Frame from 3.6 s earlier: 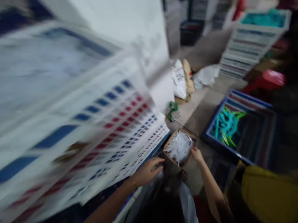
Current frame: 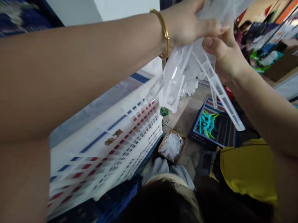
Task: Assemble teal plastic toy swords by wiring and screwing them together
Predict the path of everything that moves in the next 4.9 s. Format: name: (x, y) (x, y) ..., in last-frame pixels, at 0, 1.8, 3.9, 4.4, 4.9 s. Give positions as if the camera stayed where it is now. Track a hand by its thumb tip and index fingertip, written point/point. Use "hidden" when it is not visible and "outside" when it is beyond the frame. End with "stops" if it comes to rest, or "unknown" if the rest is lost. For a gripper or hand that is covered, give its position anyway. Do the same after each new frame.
bunch of clear plastic parts: hidden hidden outside (144, 100) (190, 114)
left hand: (212, 13)/(223, 6) (149, 143)/(153, 142) outside unknown
right hand: (203, 42)/(204, 10) (178, 99)/(176, 101) outside unknown

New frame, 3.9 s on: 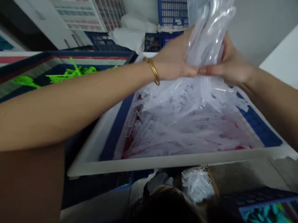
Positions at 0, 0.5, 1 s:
bunch of clear plastic parts: (206, 53) (260, 156) (292, 219)

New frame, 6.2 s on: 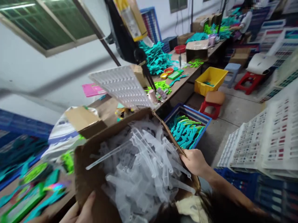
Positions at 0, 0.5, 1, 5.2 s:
open brown cardboard box: (137, 170) (197, 115) (232, 82) (167, 39)
right hand: (182, 154)/(182, 158) (223, 117)/(223, 121) (257, 90)/(257, 95) (175, 39)/(175, 40)

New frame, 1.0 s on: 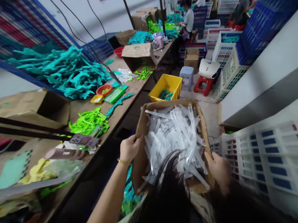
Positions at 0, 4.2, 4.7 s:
open brown cardboard box: (172, 147) (94, 41) (96, 43)
left hand: (142, 136)/(140, 142) (84, 45)/(83, 45) (93, 54)/(93, 56)
right hand: (207, 153)/(209, 160) (107, 41)/(109, 42) unknown

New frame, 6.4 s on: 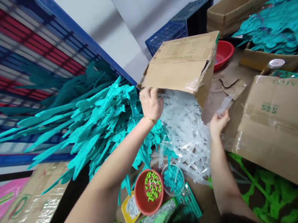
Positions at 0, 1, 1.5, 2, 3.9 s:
open brown cardboard box: (183, 69) (194, 69) (189, 86) stops
cardboard box with green logo: (269, 127) outside outside outside outside
left hand: (163, 98)/(160, 89) (172, 89)/(164, 80) (250, 160)/(234, 143) (250, 145)/(240, 135) unknown

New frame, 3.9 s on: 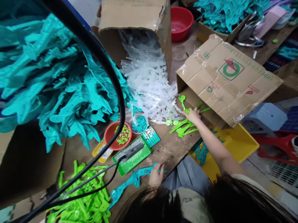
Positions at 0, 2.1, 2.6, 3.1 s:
right hand: (183, 110)/(190, 108) (172, 121)/(170, 107) unknown

